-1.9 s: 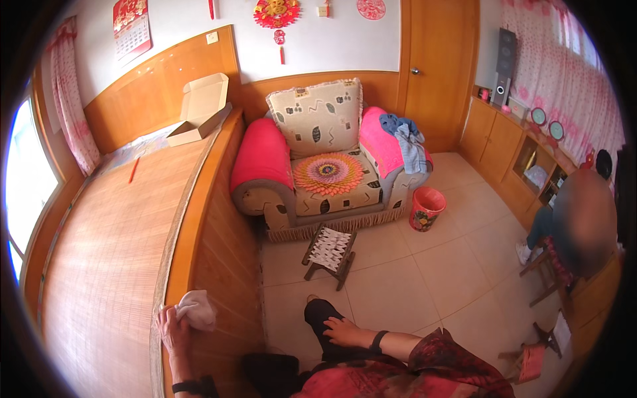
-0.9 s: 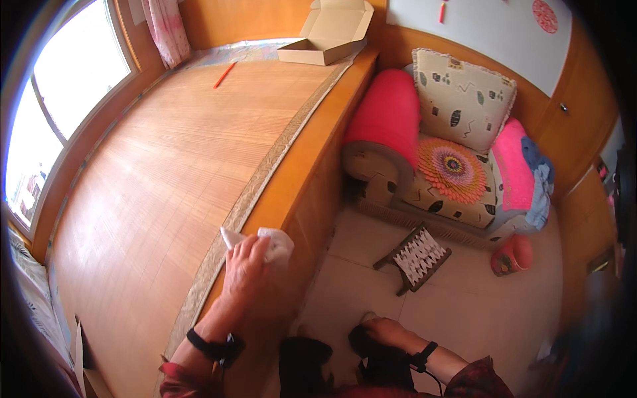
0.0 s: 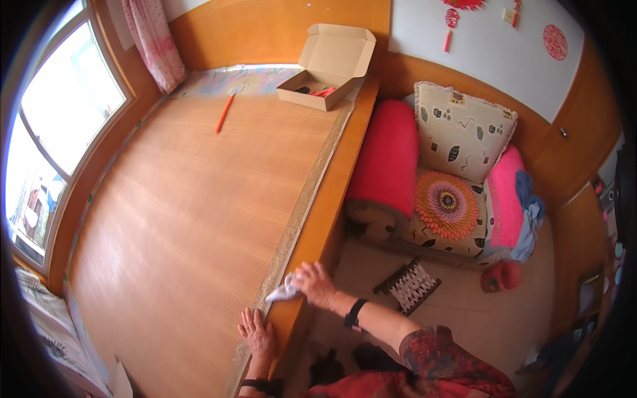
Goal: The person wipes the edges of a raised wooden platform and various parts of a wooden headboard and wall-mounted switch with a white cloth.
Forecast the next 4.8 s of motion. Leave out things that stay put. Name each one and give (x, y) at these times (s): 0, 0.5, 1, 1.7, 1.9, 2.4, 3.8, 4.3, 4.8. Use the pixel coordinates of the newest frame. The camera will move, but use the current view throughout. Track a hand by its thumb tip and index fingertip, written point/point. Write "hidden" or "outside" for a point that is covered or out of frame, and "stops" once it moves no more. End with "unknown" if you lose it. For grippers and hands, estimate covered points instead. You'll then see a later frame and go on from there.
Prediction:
white cloth: (287, 290) (321, 187) (302, 258) (321, 215) (331, 177) (360, 115) (372, 106) (359, 133) (319, 157)
right hand: (303, 286)/(295, 279) (333, 173)/(331, 159) (318, 291)/(309, 275) (326, 246)/(319, 231) (334, 208)/(328, 194) (359, 143)/(357, 129) (380, 115)/(379, 111) (368, 135)/(366, 135) (335, 155)/(330, 148)

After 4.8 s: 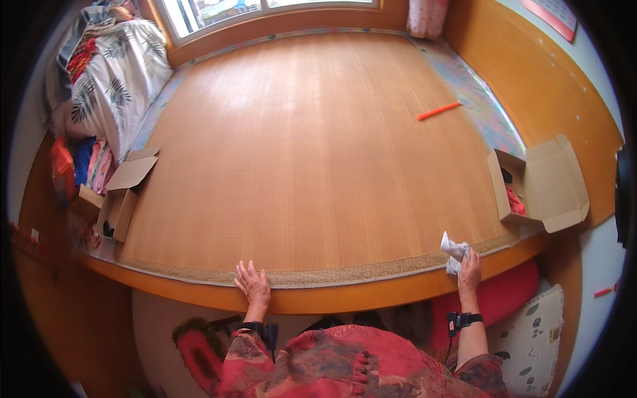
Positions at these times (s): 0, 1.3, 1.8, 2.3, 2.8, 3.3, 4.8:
white cloth: (455, 253) (452, 253) (414, 270) (373, 257) (370, 268) (370, 268) (318, 205)
right hand: (465, 259)/(469, 250) (458, 261)/(456, 248) (414, 273)/(406, 264) (378, 272)/(368, 263) (357, 243)/(347, 232) (350, 255)/(340, 243) (326, 227)/(314, 217)

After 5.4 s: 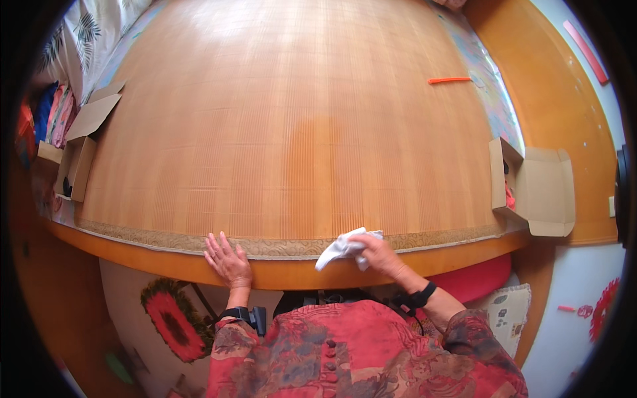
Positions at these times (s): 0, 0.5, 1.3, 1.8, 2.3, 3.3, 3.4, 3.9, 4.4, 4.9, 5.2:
white cloth: (347, 248) (397, 219) (350, 218) (332, 249) (347, 270) (335, 295) (330, 303) (360, 347) (375, 397) outside outside
right hand: (362, 250)/(353, 237) (415, 215)/(396, 206) (361, 230)/(354, 224) (356, 245)/(349, 243) (357, 262)/(356, 249) (346, 285)/(345, 272) (346, 285)/(344, 276) (360, 328)/(355, 320) (367, 371)/(363, 358) (352, 379)/(352, 367) (360, 386)/(361, 371)

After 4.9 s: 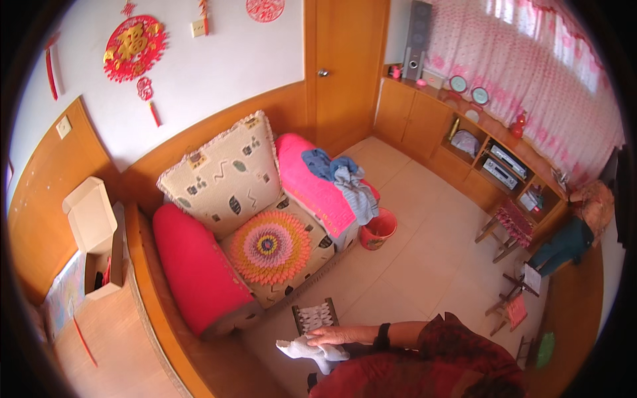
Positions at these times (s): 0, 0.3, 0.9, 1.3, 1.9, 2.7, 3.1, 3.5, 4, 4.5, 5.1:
white cloth: (311, 351) (303, 345) (347, 306) (372, 278) (382, 276) (409, 249) (433, 212) (417, 183) (396, 158) (365, 137) (331, 136)
left hand: outside (264, 376)/(260, 370) (326, 320)/(331, 312) (357, 295)/(359, 287) (378, 287)/(378, 276) (396, 256)/(398, 256) (421, 210)/(422, 213) (411, 184)/(408, 183) (389, 161)/(386, 159) (368, 136)/(364, 138) (333, 137)/(326, 137)
right hand: (308, 343)/(303, 341) (305, 337)/(298, 337) (360, 276)/(358, 280) (386, 283)/(375, 271) (384, 281)/(374, 271) (418, 245)/(406, 235) (439, 207)/(427, 199) (422, 184)/(411, 173) (401, 156)/(390, 150) (374, 139)/(361, 135) (332, 110)/(326, 109)

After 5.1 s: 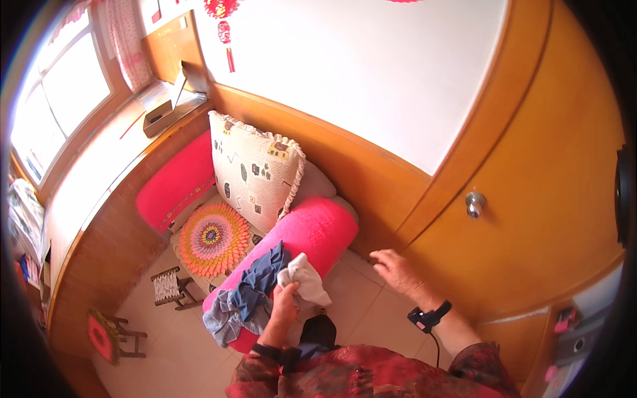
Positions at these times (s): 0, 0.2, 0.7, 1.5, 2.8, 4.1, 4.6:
white cloth: (305, 280) (294, 230) (294, 142) (244, 117) (317, 157) (246, 119) (309, 167)
left hand: (298, 283)/(300, 271) (293, 235)/(293, 225) (291, 143)/(286, 139) (247, 114)/(241, 116) (311, 144)/(311, 152) (250, 115)/(248, 118) (314, 160)/(306, 168)
right hand: (377, 266)/(375, 253) (395, 215)/(392, 204) (368, 160)/(361, 157) (353, 156)/(344, 157) (346, 158)/(339, 153) (349, 160)/(341, 155) (334, 150)/(327, 144)

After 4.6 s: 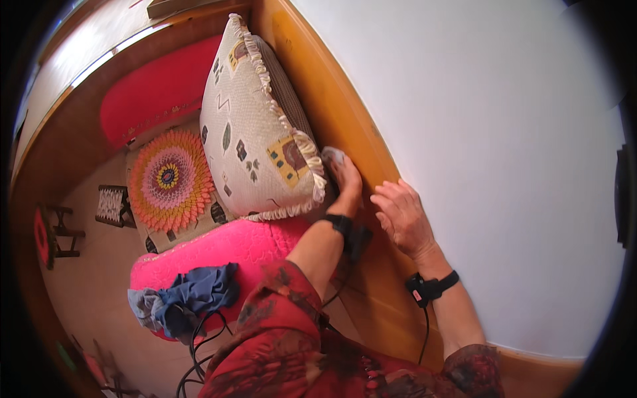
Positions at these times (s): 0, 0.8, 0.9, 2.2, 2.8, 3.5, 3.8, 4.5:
white cloth: (333, 157) (326, 120) (335, 120) (309, 43) (379, 171) (408, 257) (363, 140) (377, 281)
left hand: (344, 156)/(330, 155) (342, 127)/(330, 118) (354, 133)/(340, 119) (325, 44)/(313, 36) (400, 198)/(392, 171) (422, 279)/(420, 257) (380, 155)/(367, 133) (382, 277)/(372, 264)
right hand: (380, 213)/(378, 198) (384, 220)/(383, 201) (386, 219)/(385, 200) (387, 225)/(388, 204) (384, 248)/(387, 231) (383, 355)/(387, 345) (378, 343)/(382, 333) (370, 360)/(373, 352)

